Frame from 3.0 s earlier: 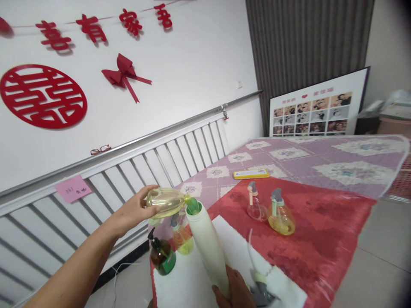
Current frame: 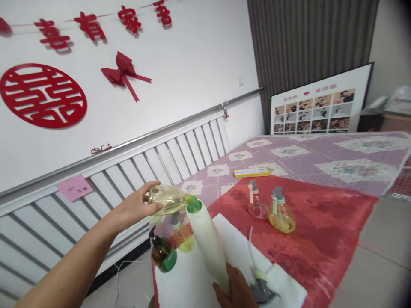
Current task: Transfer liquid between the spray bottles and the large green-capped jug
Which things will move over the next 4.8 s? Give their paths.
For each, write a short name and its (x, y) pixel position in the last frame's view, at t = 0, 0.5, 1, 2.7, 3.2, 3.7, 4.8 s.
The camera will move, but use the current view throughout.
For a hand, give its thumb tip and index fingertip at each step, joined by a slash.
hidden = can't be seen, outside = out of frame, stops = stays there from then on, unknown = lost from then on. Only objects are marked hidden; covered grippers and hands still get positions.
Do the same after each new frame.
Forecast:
large pale jug with green spout: (209, 248) (208, 248) (209, 247) hidden (208, 248) (197, 240) (197, 240)
clear yellow bottle body: (166, 199) (167, 198) (167, 197) (175, 187) (169, 195) (160, 259) (169, 286)
gray and green spray head with tube: (262, 287) (262, 287) (262, 287) (262, 287) (262, 287) (262, 287) (275, 288)
left hand: (163, 201)/(161, 183) (163, 201)/(161, 182) (163, 199)/(161, 181) (170, 190)/(175, 168) (167, 201)/(172, 173) (144, 270)/(157, 248) (154, 293)/(166, 278)

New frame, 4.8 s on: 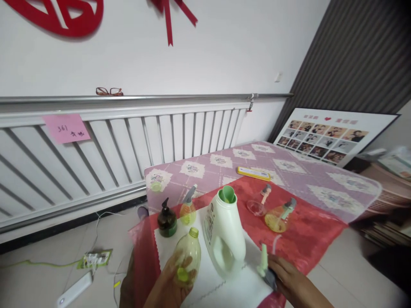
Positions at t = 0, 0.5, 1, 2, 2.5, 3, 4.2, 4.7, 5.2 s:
clear yellow bottle body: (187, 257) (191, 263) (186, 268) (176, 265) (176, 265) (176, 265) (183, 263) (185, 273) (182, 274)
gray and green spray head with tube: (267, 272) (271, 255) (277, 227) (205, 232) (206, 229) (201, 235) (197, 240) (198, 244) (192, 247)
left hand: (173, 260)/(182, 249) (178, 276)/(184, 247) (172, 281)/(179, 249) (160, 277)/(170, 246) (160, 278)/(170, 246) (160, 279)/(170, 247) (187, 283)/(169, 250) (186, 294)/(186, 253) (193, 300)/(183, 250)

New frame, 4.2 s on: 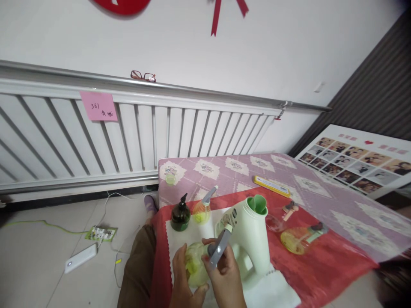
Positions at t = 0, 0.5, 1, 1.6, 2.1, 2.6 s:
clear yellow bottle body: (196, 264) (204, 276) (201, 276) (201, 261) (202, 240) (201, 232)
gray and green spray head with tube: (219, 246) (223, 250) (217, 252) (218, 247) (217, 227) (208, 221)
left hand: (199, 285)/(183, 248) (205, 299)/(203, 256) (208, 305)/(198, 250) (204, 274)/(191, 243) (195, 265)/(185, 240) (190, 268)/(187, 247)
right hand: (203, 253)/(208, 244) (208, 262)/(212, 252) (207, 263)/(200, 249) (200, 265)/(203, 248) (200, 244)/(207, 237) (196, 239)/(201, 225)

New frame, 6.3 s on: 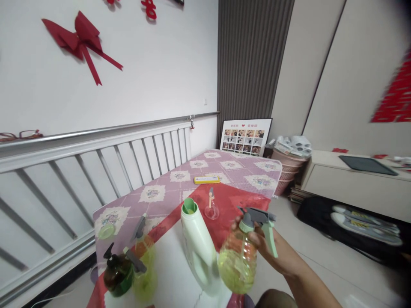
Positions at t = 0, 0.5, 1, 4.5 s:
yellow spray bottle with green trigger: (240, 255) (195, 290) (166, 282) outside
right hand: (248, 232)/(236, 222) (206, 265)/(186, 247) (173, 293)/(175, 250) (156, 273)/(152, 263)

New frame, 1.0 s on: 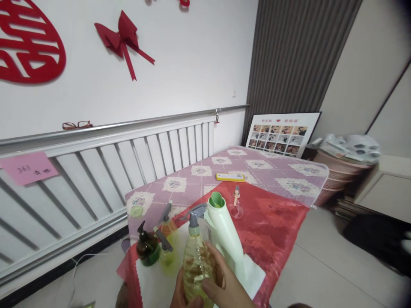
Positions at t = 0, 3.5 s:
yellow spray bottle with green trigger: (198, 268) (183, 287)
left hand: (198, 299)/(202, 259) outside/(184, 266)
right hand: (202, 279)/(202, 240) (187, 257)/(181, 248)

